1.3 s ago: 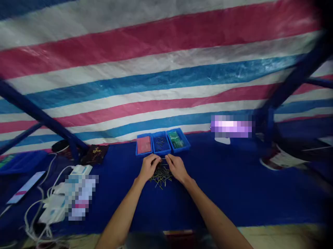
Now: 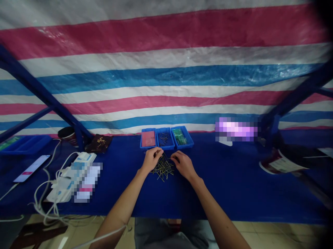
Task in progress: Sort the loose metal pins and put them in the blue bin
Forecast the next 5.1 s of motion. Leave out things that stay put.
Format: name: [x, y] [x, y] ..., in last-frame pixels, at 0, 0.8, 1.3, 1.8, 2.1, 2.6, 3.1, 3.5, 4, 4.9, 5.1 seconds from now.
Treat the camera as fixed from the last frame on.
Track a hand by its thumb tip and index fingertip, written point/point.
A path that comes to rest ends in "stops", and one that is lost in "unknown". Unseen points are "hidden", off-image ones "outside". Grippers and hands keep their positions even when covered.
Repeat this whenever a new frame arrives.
left hand: [163, 151]/[164, 154] [165, 153]/[165, 155] [165, 153]/[165, 159] [164, 152]/[161, 159] [165, 153]/[162, 160] [165, 153]/[165, 157] stops
right hand: [173, 158]/[171, 159] [168, 154]/[164, 156] [168, 156]/[164, 157] [166, 156]/[162, 158] [166, 156]/[165, 160] [168, 154]/[165, 156] [169, 153]/[168, 158] [167, 154]/[165, 154] [169, 153]/[168, 156] [167, 155]/[165, 153] [168, 154]/[165, 155]

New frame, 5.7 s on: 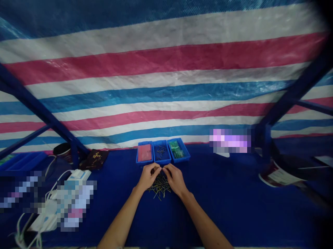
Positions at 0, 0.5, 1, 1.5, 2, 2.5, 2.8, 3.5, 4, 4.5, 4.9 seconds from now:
right hand: [164, 168]/[162, 171] [164, 170]/[162, 171] [165, 167]/[167, 176] [165, 169]/[161, 171] [164, 168]/[165, 175] [164, 169]/[162, 172] [164, 168]/[163, 174] [166, 167]/[165, 174] [165, 169]/[162, 170] [165, 169]/[162, 173] [165, 168]/[164, 174]

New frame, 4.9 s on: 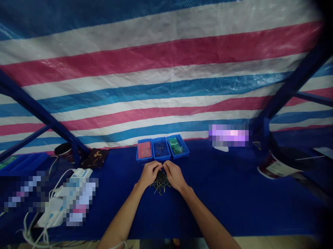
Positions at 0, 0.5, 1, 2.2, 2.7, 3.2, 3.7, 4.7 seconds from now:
thin metal pin: [162, 165] [162, 164] [162, 165] [162, 165] [162, 165] [162, 165] [162, 165] [166, 152]
left hand: [161, 165]/[163, 170] [161, 164]/[161, 169] [161, 164]/[161, 170] [161, 165]/[162, 169] [161, 164]/[162, 170] [161, 164]/[162, 169] [161, 164]/[162, 168] [157, 161]/[158, 163]
right hand: [164, 164]/[164, 170] [164, 164]/[164, 166] [164, 165]/[162, 169] [164, 166]/[160, 165] [165, 165]/[160, 166] [166, 164]/[164, 169] [165, 164]/[162, 166] [167, 153]/[166, 152]

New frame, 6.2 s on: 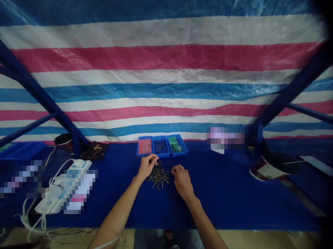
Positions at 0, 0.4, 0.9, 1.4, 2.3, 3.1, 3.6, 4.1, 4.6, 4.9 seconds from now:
right hand: [176, 171]/[172, 173] [168, 164]/[164, 160] [163, 160]/[160, 159] [161, 163]/[160, 163] [163, 162]/[159, 163] [164, 160]/[163, 167] [164, 161]/[161, 163] stops

